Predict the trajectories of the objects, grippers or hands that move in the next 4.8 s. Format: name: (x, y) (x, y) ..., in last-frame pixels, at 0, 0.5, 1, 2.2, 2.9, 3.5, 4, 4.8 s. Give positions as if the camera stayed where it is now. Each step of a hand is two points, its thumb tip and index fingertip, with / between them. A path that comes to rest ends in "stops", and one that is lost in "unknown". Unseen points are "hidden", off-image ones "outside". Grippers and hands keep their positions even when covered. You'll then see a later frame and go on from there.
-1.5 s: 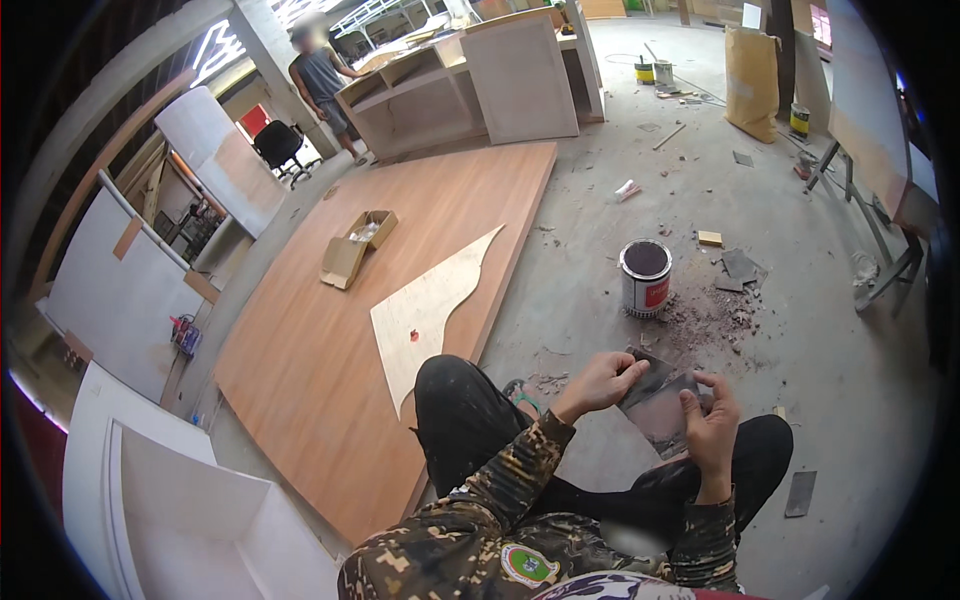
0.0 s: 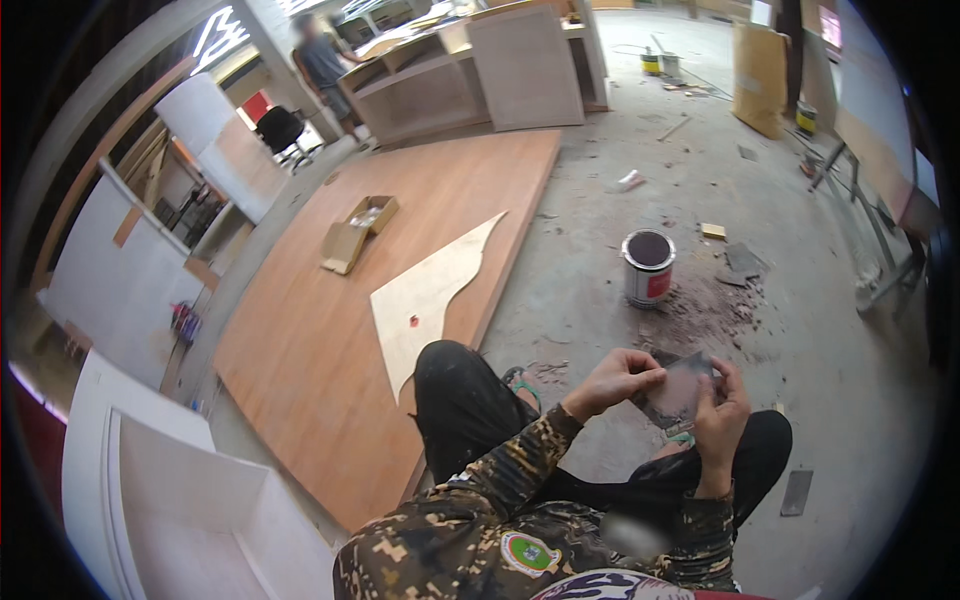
small metal scraper blade: (669, 367) (677, 366) (602, 386) (456, 267) (330, 247) (387, 255) (349, 158) (317, 180)
metal scraper with pink putty: (675, 396) (679, 395) (681, 426) (563, 67) outside (436, 56) (423, 68) (411, 78)
left hand: (666, 371)/(661, 383) (664, 372)/(662, 379) (601, 382)/(576, 389) (437, 245)/(444, 276) (326, 227)/(321, 244) (382, 243)/(385, 255) (335, 158)/(341, 165) (303, 181)/(313, 184)
right hand: (712, 379)/(717, 365) (714, 380)/(716, 364) (715, 410)/(713, 403) (560, 62)/(573, 65) outside (437, 53)/(438, 57) (536, 70)/(545, 73) (414, 73)/(415, 76)

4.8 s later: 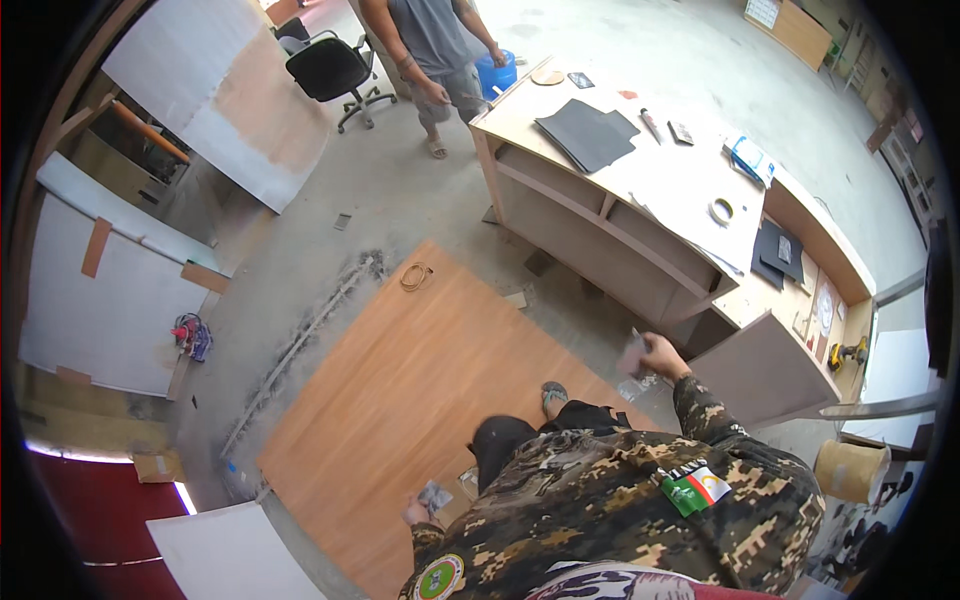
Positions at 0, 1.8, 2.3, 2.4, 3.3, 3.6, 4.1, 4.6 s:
small metal scraper blade: (434, 496) hidden (335, 224) (341, 229) hidden hidden (343, 195) (351, 184)
metal scraper with pink putty: (633, 354) (479, 128) (515, 144) (520, 143) (551, 125) (510, 148) (512, 200) (494, 256)
left hand: (411, 490)/(427, 496) (341, 265)/(343, 279) (323, 214)/(328, 226) (332, 207)/(335, 221) (415, 167)/(409, 173) (419, 176)/(414, 184) (353, 179)/(362, 177) (354, 175)/(352, 181)
right hand: (643, 357)/(640, 344) (487, 129)/(484, 132) (508, 144)/(507, 145) (515, 142)/(515, 143) (555, 123)/(560, 129) (505, 152)/(508, 154) (504, 202)/(512, 209) (487, 260)/(490, 264)

